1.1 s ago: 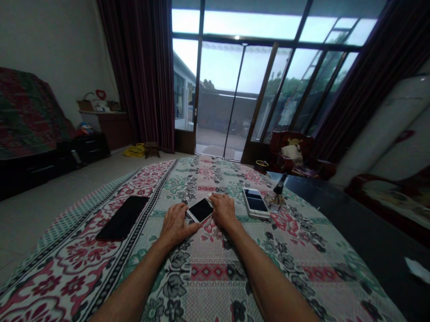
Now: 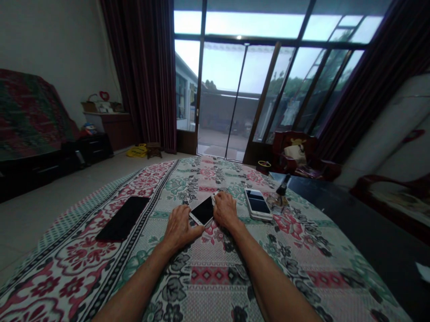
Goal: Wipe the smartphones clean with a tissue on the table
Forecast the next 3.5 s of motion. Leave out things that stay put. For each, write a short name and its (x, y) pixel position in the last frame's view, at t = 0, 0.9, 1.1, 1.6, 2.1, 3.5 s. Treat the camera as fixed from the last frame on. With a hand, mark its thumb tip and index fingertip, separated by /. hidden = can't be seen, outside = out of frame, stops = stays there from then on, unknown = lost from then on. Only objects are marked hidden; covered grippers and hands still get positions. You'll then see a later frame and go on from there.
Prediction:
white smartphone: (203, 211) (205, 212) (210, 204) (205, 211) (208, 209) (195, 203)
white tissue: (214, 198) (204, 203) (194, 207) (216, 198) (204, 216) (205, 237)
left hand: (199, 225)/(194, 213) (198, 225)/(194, 213) (197, 224)/(195, 213) (200, 225)/(195, 211) (200, 224)/(193, 215) (194, 213)/(180, 210)
right hand: (216, 205)/(213, 200) (209, 209)/(202, 207) (201, 215)/(193, 213) (219, 205)/(213, 200) (210, 226)/(201, 217) (204, 212)/(201, 219)

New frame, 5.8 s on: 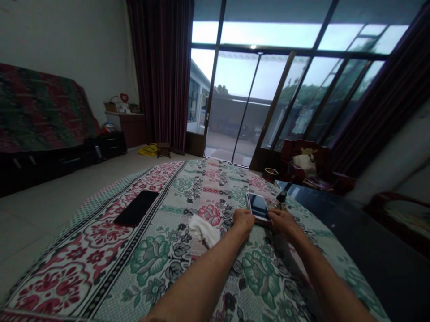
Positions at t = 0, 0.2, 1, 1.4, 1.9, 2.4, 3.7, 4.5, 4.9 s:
dark smartphone: (138, 207) (138, 207) (140, 205) (181, 206) (197, 218) (199, 219) (199, 217) (201, 214) (203, 214)
white tissue: (204, 231) (204, 231) (192, 222) (196, 221) (207, 209) (202, 215) (200, 206) (194, 212) (198, 217)
right hand: (269, 214)/(263, 215) (272, 217)/(268, 220) (192, 229)/(190, 234) (204, 225)/(197, 223) (209, 214)/(205, 211) (204, 220)/(201, 225) (204, 211)/(199, 213) (199, 215)/(194, 218) (201, 222)/(194, 222)

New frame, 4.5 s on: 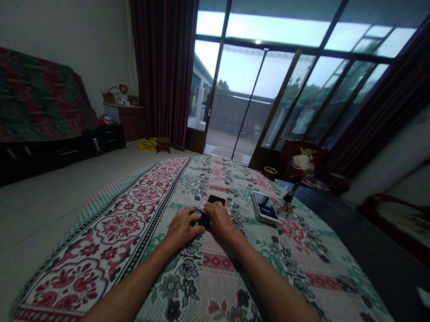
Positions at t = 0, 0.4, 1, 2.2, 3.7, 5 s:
white tissue: (203, 210) (207, 214) (205, 217) (219, 197) (220, 210) (212, 202)
right hand: (208, 213)/(203, 215) (211, 220)/(203, 220) (209, 224)/(202, 225) (222, 202)/(217, 203) (224, 218)/(216, 215) (215, 209)/(210, 211)

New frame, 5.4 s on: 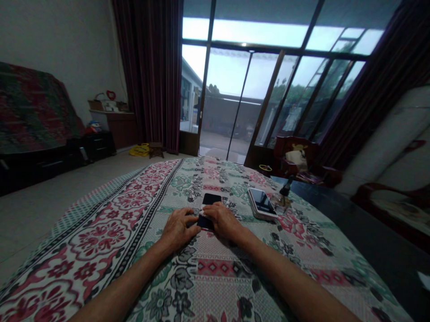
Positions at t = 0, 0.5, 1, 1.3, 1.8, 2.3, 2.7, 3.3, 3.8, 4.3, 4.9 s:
white tissue: (202, 212) (203, 203) (204, 205) (208, 195) (204, 212) (212, 200) (211, 212) (218, 207) (217, 202) (217, 211) (214, 214)
right hand: (208, 216)/(201, 221) (208, 209)/(203, 212) (209, 211)/(203, 214) (213, 198)/(207, 200) (212, 217)/(203, 219) (217, 204)/(210, 202) (220, 217)/(210, 216) (224, 213)/(215, 211) (221, 208)/(215, 208) (221, 218)/(213, 216) (220, 221)/(211, 219)

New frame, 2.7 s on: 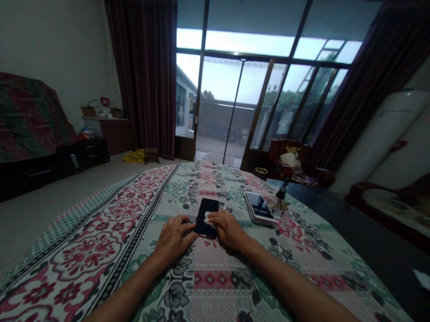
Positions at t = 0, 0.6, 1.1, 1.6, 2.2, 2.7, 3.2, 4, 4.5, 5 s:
white tissue: (208, 219) (215, 214) (214, 209) (214, 218) (211, 221) (210, 208) (205, 211) (197, 227) (211, 230) (215, 228)
right hand: (216, 224)/(206, 224) (221, 220)/(212, 218) (218, 215)/(211, 214) (218, 226)/(210, 224) (217, 229)/(208, 227) (216, 215)/(207, 213) (213, 218)/(203, 218) (202, 237)/(195, 241) (220, 240)/(208, 240) (225, 237)/(212, 237)

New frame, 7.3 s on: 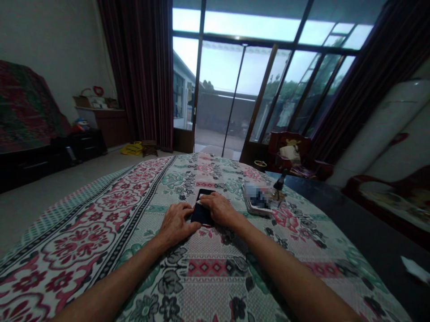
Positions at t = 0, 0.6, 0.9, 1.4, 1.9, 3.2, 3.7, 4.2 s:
white tissue: (201, 199) (197, 209) (201, 196) (199, 198) (204, 191) (210, 189) (210, 203) (209, 201)
right hand: (207, 208)/(200, 208) (203, 220)/(197, 221) (208, 205)/(201, 206) (205, 207)/(198, 206) (212, 198)/(203, 198) (217, 195)/(210, 195) (214, 215)/(206, 211) (215, 208)/(207, 206)

